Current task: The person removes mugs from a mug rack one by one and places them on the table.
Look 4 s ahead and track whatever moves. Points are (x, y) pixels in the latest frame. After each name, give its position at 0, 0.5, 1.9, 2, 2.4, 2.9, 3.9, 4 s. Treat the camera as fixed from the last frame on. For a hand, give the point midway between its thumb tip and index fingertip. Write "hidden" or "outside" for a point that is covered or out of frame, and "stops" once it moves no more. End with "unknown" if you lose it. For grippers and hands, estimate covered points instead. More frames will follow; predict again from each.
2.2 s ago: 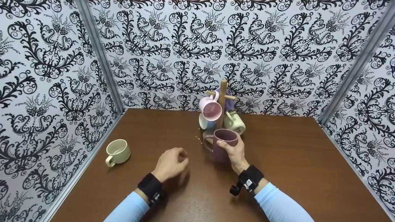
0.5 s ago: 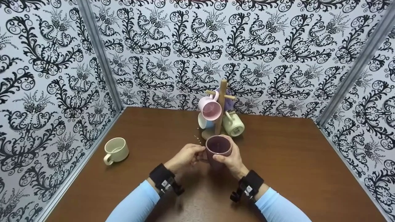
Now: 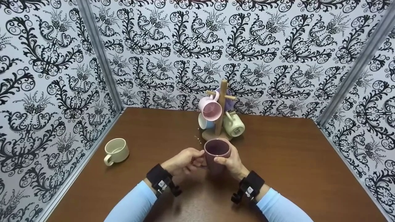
maroon mug: (217, 154) (216, 153) (202, 147) (201, 146) (196, 144) (190, 143) (171, 141) (170, 141)
left hand: (202, 159) (200, 157) (190, 152) (188, 152) (184, 151) (181, 150) (163, 150) (162, 151)
right hand: (215, 151) (215, 150) (218, 156) (218, 157) (221, 160) (223, 161) stops

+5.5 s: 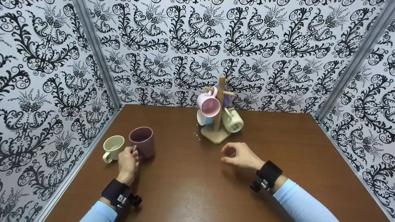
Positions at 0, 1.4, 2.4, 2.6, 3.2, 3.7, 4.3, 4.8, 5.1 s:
left hand: (135, 153) (131, 155) (130, 152) (132, 148) (175, 120) (208, 94) (210, 94) (213, 92) (212, 91)
right hand: (224, 159) (222, 161) (228, 156) (231, 150) (237, 120) (230, 95) (226, 97) stops

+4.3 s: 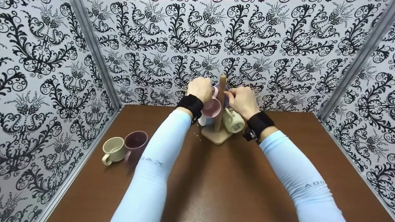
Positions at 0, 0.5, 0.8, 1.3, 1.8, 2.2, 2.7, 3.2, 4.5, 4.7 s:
wooden mug rack: (220, 107) (221, 107) (220, 108) (218, 110) (215, 110) (214, 110) stops
left hand: (210, 94) (213, 92) (213, 91) (212, 91) (211, 92) (210, 92) (209, 90) (207, 87) (207, 163) (206, 172)
right hand: (227, 97) (228, 97) (228, 99) (223, 101) (212, 98) (211, 95) (206, 101) (212, 100) (238, 97) (235, 98)

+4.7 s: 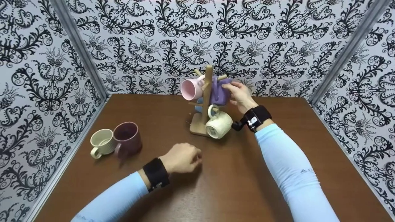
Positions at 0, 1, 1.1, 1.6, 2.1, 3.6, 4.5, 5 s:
purple mug with white interior: (221, 92) (223, 93) (223, 93) (222, 92) (224, 91) (229, 89) (232, 88) (233, 88)
right hand: (228, 85) (221, 88) (221, 88) (222, 84) (227, 79) (232, 76) (235, 76) (237, 75)

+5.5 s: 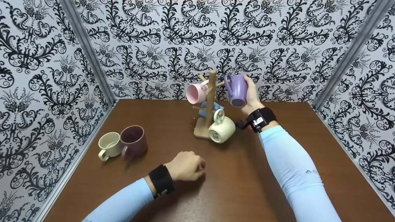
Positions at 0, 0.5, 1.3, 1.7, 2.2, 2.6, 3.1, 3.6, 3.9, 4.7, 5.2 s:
purple mug with white interior: (238, 91) (239, 91) (239, 91) (238, 92) (238, 93) (238, 96) (236, 102) (235, 108) (233, 113) (227, 121) (223, 130)
left hand: (204, 172) (206, 173) (209, 169) (211, 162) (211, 161) (211, 162) (211, 160) (211, 157) (211, 156) (209, 152) (209, 146)
right hand: (242, 79) (244, 79) (244, 77) (243, 79) (242, 81) (242, 84) (240, 90) (240, 96) (238, 101) (231, 112) (225, 123)

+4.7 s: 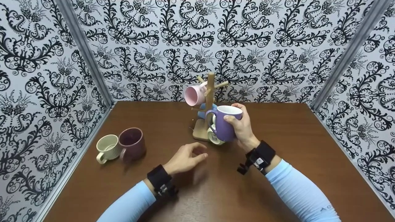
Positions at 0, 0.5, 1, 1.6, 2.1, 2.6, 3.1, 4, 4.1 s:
purple mug with white interior: (226, 123) (222, 132) (216, 142) (216, 147) (215, 148) (215, 149) (212, 147) (201, 141) (200, 141)
left hand: (208, 154) (208, 148) (204, 142) (200, 150) (201, 153) (201, 154) (198, 152) (189, 150) (189, 149)
right hand: (230, 114) (224, 125) (218, 138) (216, 145) (215, 146) (216, 146) (224, 140) (227, 150) (227, 151)

